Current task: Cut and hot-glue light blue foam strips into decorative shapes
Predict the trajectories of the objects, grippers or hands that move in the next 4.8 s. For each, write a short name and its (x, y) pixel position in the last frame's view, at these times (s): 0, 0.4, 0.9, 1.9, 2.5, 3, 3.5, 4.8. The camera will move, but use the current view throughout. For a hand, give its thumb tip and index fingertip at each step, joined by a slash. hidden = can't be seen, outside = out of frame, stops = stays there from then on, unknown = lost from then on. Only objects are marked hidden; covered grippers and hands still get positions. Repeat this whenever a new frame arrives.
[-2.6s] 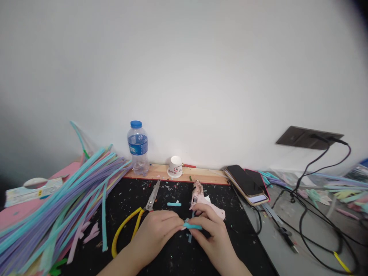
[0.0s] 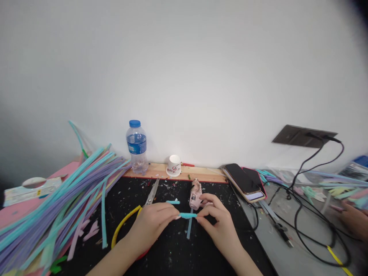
medium light blue strip piece: (187, 215) (189, 217) (186, 221) (182, 209) (179, 211) stops
short light blue strip piece: (191, 215) (193, 216) (188, 221) (204, 209) (192, 214) (184, 211) (173, 198) (175, 201)
left hand: (177, 214)/(180, 219) (178, 217)/(182, 220) (181, 221)/(184, 227) (174, 210)/(178, 215) (175, 218)/(182, 208) (179, 216)/(186, 209) (167, 201)/(173, 200) (171, 212)/(174, 215)
right hand: (199, 216)/(198, 221) (194, 222)/(192, 210) (193, 221)/(187, 224) (217, 197)/(213, 196) (211, 206)/(204, 202) (211, 214)/(197, 205) (219, 200)/(216, 191) (211, 204)/(207, 198)

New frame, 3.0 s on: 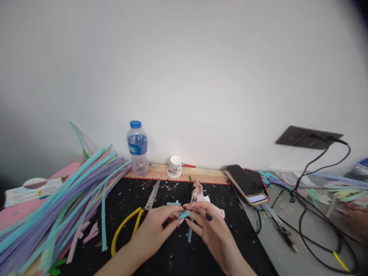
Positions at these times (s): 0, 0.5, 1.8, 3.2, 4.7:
medium light blue strip piece: (180, 214) (180, 214) (180, 215) (176, 222) (176, 222)
short light blue strip piece: (185, 215) (174, 200) (176, 204) (176, 202) (177, 207)
short light blue strip piece: (174, 204) (174, 204) (177, 208) (175, 212) (175, 212)
left hand: (180, 219)/(187, 212) (168, 203)/(173, 203) (172, 214)/(175, 218) (172, 208)/(175, 212) (171, 204)/(179, 205)
right hand: (213, 218)/(199, 209) (221, 204)/(218, 194) (213, 207)/(209, 200) (213, 206)/(206, 202) (213, 204)/(207, 202)

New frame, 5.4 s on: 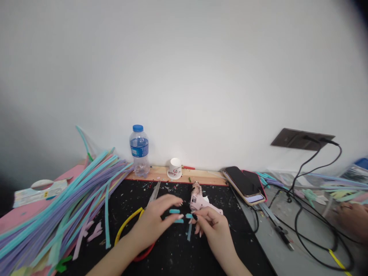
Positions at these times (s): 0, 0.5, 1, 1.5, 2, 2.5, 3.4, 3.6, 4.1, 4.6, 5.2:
pink hot glue gun: (199, 200) (199, 200) (199, 200) (199, 200) (199, 200) (199, 200) (199, 200) (199, 200) (199, 200) (198, 200) (212, 204)
long light blue strip: hidden hidden (128, 187) (176, 214) (177, 227) (213, 232) (211, 238) (214, 239) (190, 247) (153, 233) (155, 234)
short light blue strip piece: (190, 216) (191, 216) (190, 216) (183, 225) (188, 233) (174, 192) (187, 218) (184, 211) (191, 227) (170, 193) (173, 199)
left hand: (178, 213)/(182, 204) (123, 184)/(125, 182) (135, 176)/(141, 173) (184, 227)/(182, 238) (184, 233)/(181, 246) (171, 197)/(173, 204) (185, 221)/(189, 229) (183, 215)/(187, 222) (193, 232)/(195, 239) (170, 196)/(173, 200) (175, 203)/(172, 205)
right hand: (195, 215)/(193, 219) (195, 213)/(195, 217) (197, 213)/(198, 216) (189, 225)/(188, 225) (202, 214)/(196, 209) (217, 201)/(213, 198) (195, 214)/(191, 220) (202, 206)/(198, 217) (194, 214)/(189, 220) (210, 214)/(204, 195) (205, 211)/(203, 205)

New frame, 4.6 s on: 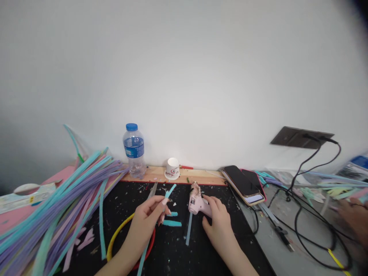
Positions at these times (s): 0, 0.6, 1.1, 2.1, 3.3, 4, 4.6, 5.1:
pink hot glue gun: (197, 202) (211, 206) (203, 214) stops
long light blue strip: (148, 241) (151, 241) (152, 243) (151, 244) (150, 248) stops
short light blue strip piece: (167, 196) (171, 202) stops
left hand: (167, 200)/(170, 203) (172, 206)/(170, 208) (174, 210)/(171, 212) (173, 210)/(171, 212) (173, 210)/(171, 213) (172, 208)/(172, 212) stops
right hand: (209, 216)/(203, 197) (204, 214)/(202, 207) (199, 221)/(202, 228) (197, 220)/(198, 224) stops

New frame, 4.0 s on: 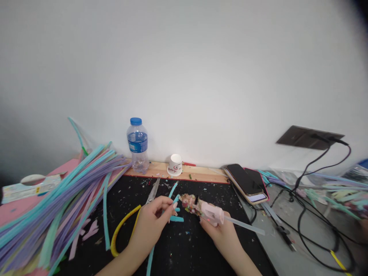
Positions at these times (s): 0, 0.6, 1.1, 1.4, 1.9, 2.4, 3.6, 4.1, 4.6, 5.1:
pink hot glue gun: (205, 210) (204, 210) (204, 210) (204, 210) (203, 198) stops
long light blue strip: (154, 242) (154, 242) (154, 242) (154, 242) (158, 237) (191, 224) (204, 243) stops
short light blue strip piece: (176, 200) (176, 200) (176, 199) (176, 199) (179, 204) (194, 230) (185, 213) stops
left hand: (176, 204)/(176, 208) (174, 203)/(175, 207) (174, 203)/(175, 208) (174, 202)/(175, 209) (178, 204)/(177, 216) (193, 231)/(191, 240) (180, 220)/(185, 220) stops
right hand: (201, 217)/(201, 220) (201, 217)/(202, 222) (201, 216)/(201, 220) (201, 216)/(203, 223) (210, 209)/(208, 195) (199, 212)/(194, 221) (194, 218)/(192, 236) stops

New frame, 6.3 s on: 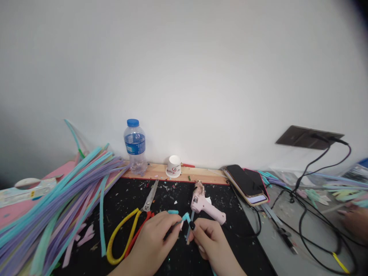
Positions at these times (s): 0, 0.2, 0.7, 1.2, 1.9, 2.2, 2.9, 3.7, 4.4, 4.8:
long light blue strip: (204, 250) (204, 250) (192, 224) (192, 225) (190, 228) (190, 228) (207, 250) (214, 259) stops
short light blue strip piece: (184, 218) (184, 218) (184, 219) (184, 220) (181, 227) (181, 228) (181, 235) (182, 240) (183, 237) (183, 236)
left hand: (178, 224)/(183, 225) (178, 223)/(184, 223) (182, 223)/(184, 227) (185, 226)/(185, 224) (185, 219)/(185, 229) (186, 221)/(185, 231) (186, 223)/(184, 236) (187, 229)/(184, 238) (187, 227)/(183, 228) (187, 227)/(181, 227)
right hand: (191, 223)/(190, 241) (190, 222)/(187, 240) (191, 222)/(190, 241) (193, 225)/(191, 243) (193, 228)/(193, 247) (192, 228)/(190, 246) (191, 228)/(195, 234) (194, 243)/(197, 246) (190, 237)/(198, 243) (191, 239)/(199, 244)

